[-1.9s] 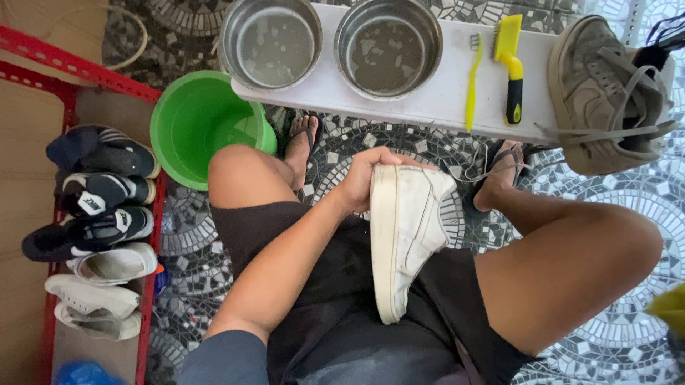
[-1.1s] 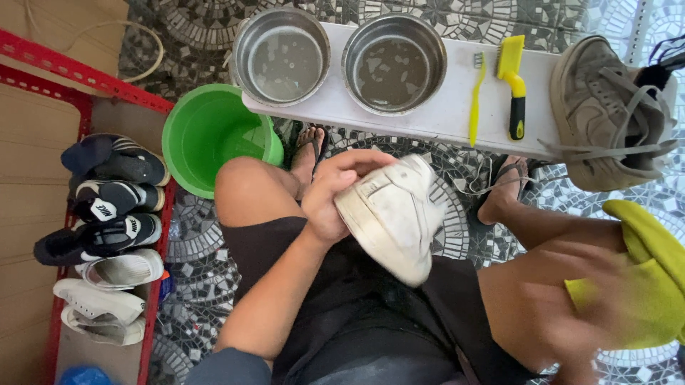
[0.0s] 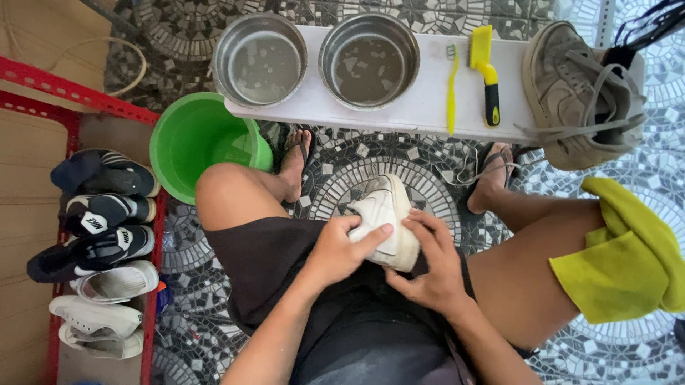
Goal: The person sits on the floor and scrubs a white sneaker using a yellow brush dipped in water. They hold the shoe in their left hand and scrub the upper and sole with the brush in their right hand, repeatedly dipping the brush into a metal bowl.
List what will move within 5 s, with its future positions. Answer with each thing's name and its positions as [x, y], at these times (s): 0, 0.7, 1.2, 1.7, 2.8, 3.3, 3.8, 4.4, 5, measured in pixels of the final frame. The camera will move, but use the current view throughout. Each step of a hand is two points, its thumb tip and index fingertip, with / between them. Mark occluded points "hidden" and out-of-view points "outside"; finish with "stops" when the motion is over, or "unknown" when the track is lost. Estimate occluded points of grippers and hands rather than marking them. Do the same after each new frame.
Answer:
white sneaker: [383, 222] [367, 213] [346, 213] [348, 213] [352, 215] stops
yellow scrub brush with black grip: [486, 71] [486, 71] [486, 68] [490, 53] [379, 52] [380, 59] [290, 68] [270, 65] [329, 92]
left hand: [396, 226]/[365, 243] [372, 245]/[343, 258] [359, 282]/[333, 288] [364, 287]/[325, 297] [353, 232]/[335, 249] [351, 232]/[333, 248] [353, 231]/[329, 248] [350, 233]/[332, 249] [348, 227]/[341, 239]
right hand: [385, 265]/[404, 222] [505, 100]/[526, 84] [478, 94]/[496, 85] [492, 77]/[496, 68] [398, 68]/[398, 49] [404, 74]/[404, 55] [313, 77]/[310, 59] [291, 77]/[285, 58] [357, 102]/[349, 88]

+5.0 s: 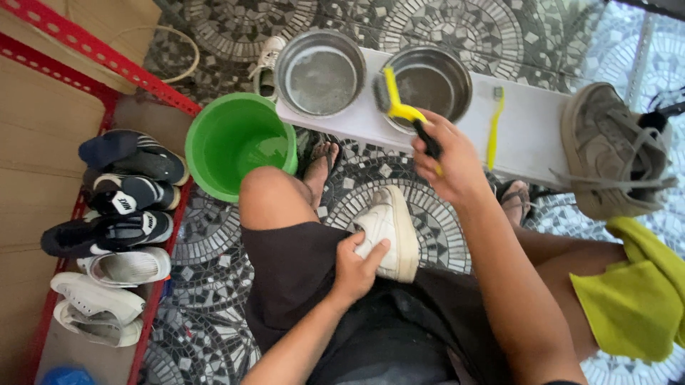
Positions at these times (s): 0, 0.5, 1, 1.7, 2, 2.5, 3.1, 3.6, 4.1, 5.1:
white sneaker: [387, 233] [385, 189] [384, 180] [366, 169] [360, 163] [358, 172] [326, 169] [333, 185] [353, 186] [359, 201]
yellow scrub brush with black grip: [402, 111] [457, 262] [471, 222] [465, 229] [456, 241] [461, 225] [444, 250] [443, 243] [457, 215] [454, 270]
left hand: [387, 241]/[378, 253] [413, 218]/[385, 242] [434, 221]/[411, 246] [425, 210]/[403, 234] [417, 206]/[396, 234] [422, 214]/[399, 245] [398, 211]/[375, 246] [398, 217]/[378, 249] [403, 217]/[389, 250] [360, 219]/[358, 252]
right hand: [424, 124]/[414, 110] [472, 292]/[472, 267] [484, 264]/[490, 242] [480, 264]/[484, 241] [476, 277]/[477, 254] [478, 265]/[479, 241] [464, 285]/[465, 260] [464, 275]/[465, 251] [476, 259]/[478, 235] [460, 298]/[472, 282]

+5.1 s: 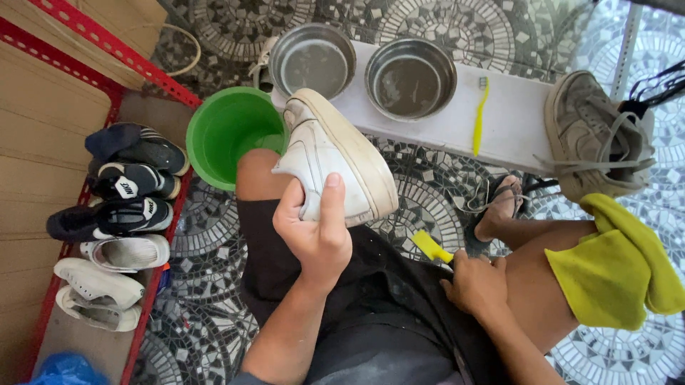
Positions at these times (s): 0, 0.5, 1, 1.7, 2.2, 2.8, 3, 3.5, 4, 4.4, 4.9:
white sneaker: [334, 160] [326, 167] [352, 181] [408, 195] [418, 193] [417, 205] [415, 213] [414, 209] [416, 202] [416, 209] [417, 204]
yellow scrub brush with black grip: [440, 252] [619, 278] [558, 253] [468, 196] [457, 225] [455, 236] [479, 207] [460, 235] [469, 225] [466, 238] [470, 233]
left hand: [335, 177]/[334, 208] [323, 185]/[317, 218] [339, 176]/[325, 204] [412, 180]/[380, 190] [421, 183]/[392, 194] [425, 199]/[396, 208] [423, 198]/[401, 212] [426, 202]/[404, 217] [421, 197]/[397, 214] [425, 206]/[399, 221] [423, 201]/[397, 218]
right hand: [446, 279]/[458, 264] [608, 307]/[634, 323] [576, 282]/[578, 267] [460, 181]/[490, 183] [453, 210]/[480, 212] [456, 206]/[485, 212] [465, 200]/[492, 202] [456, 209]/[481, 213] [457, 213]/[486, 212] [460, 209]/[482, 215] [465, 212]/[488, 215]

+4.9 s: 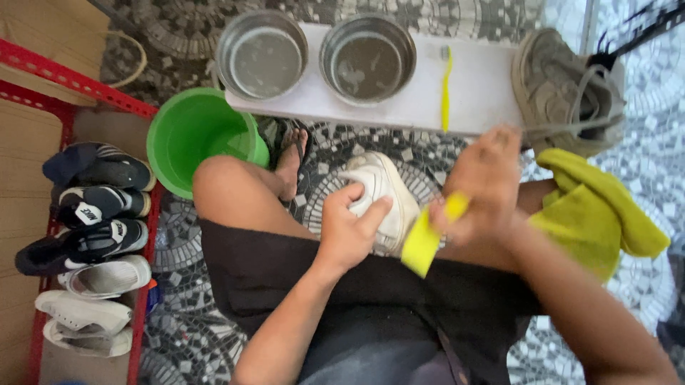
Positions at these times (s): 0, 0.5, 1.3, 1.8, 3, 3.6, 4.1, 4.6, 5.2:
white sneaker: [380, 201] [377, 206] [381, 203] [370, 222] [242, 189] [130, 247] [316, 260] [385, 270] [383, 266]
yellow scrub brush with black grip: [435, 227] [441, 204] [429, 234] [479, 189] [401, 195] [281, 121] [433, 131] [447, 256] [410, 308]
left hand: [385, 197]/[361, 219] [382, 197]/[362, 218] [386, 200]/[363, 221] [364, 235]/[351, 248] [207, 193]/[195, 179] [72, 288]/[84, 260] [297, 274]/[296, 259] [384, 255]/[376, 262] [383, 255]/[380, 257]
right hand: [425, 207]/[452, 205] [434, 194]/[455, 192] [420, 205]/[449, 205] [465, 168]/[477, 179] [379, 230]/[383, 223] [291, 154]/[304, 142] [426, 150]/[427, 153] [432, 249]/[460, 243] [398, 280]/[425, 275]

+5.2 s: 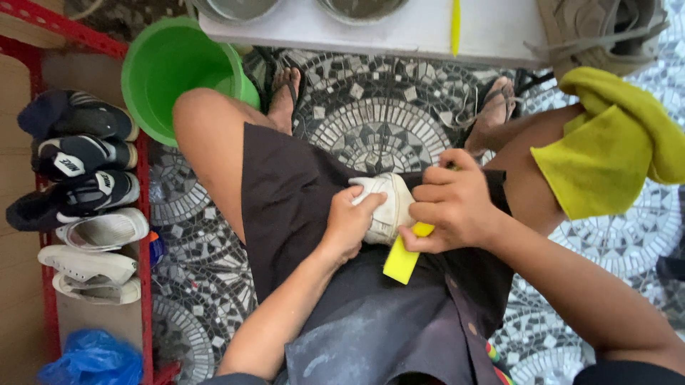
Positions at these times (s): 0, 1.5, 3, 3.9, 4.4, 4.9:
white sneaker: [383, 206] [377, 204] [383, 192] [386, 194] [419, 167] [424, 166]
yellow scrub brush with black grip: [412, 244] [418, 218] [448, 148] [438, 157] [495, 127] [502, 127]
left hand: [384, 194]/[381, 197] [377, 189]/[373, 191] [372, 210]/[395, 201] [372, 236]/[394, 218] [330, 249]/[333, 213] [150, 176]/[97, 145]
right hand: [399, 216]/[429, 210] [410, 198]/[442, 196] [409, 213]/[436, 178] [398, 224]/[417, 164] [434, 184]/[473, 159] [439, 180]/[481, 162]

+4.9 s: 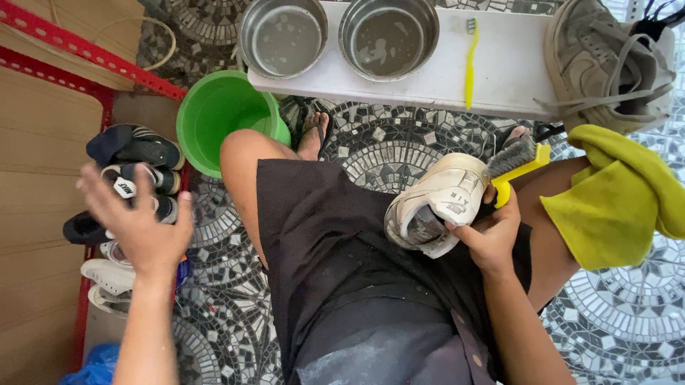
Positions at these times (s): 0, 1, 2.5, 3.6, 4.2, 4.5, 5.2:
white sneaker: [438, 203] [437, 225] [391, 245] [390, 252] [391, 252] [388, 254] [390, 247]
yellow scrub brush with black grip: [512, 171] [531, 206] [465, 140] [396, 34] [297, 34] [297, 37] [314, 34]
left hand: [195, 197]/[159, 169] [198, 238]/[171, 227] [348, 186]/[400, 218] [374, 190]/[403, 216] [376, 195]/[403, 220] [376, 197]/[401, 219] [348, 195]/[408, 207]
right hand: [452, 217]/[492, 202] [448, 261]/[495, 229] [462, 184]/[459, 162] [407, 48]/[408, 30] [309, 35]/[306, 20] [312, 39]/[304, 25] [333, 40]/[329, 22]

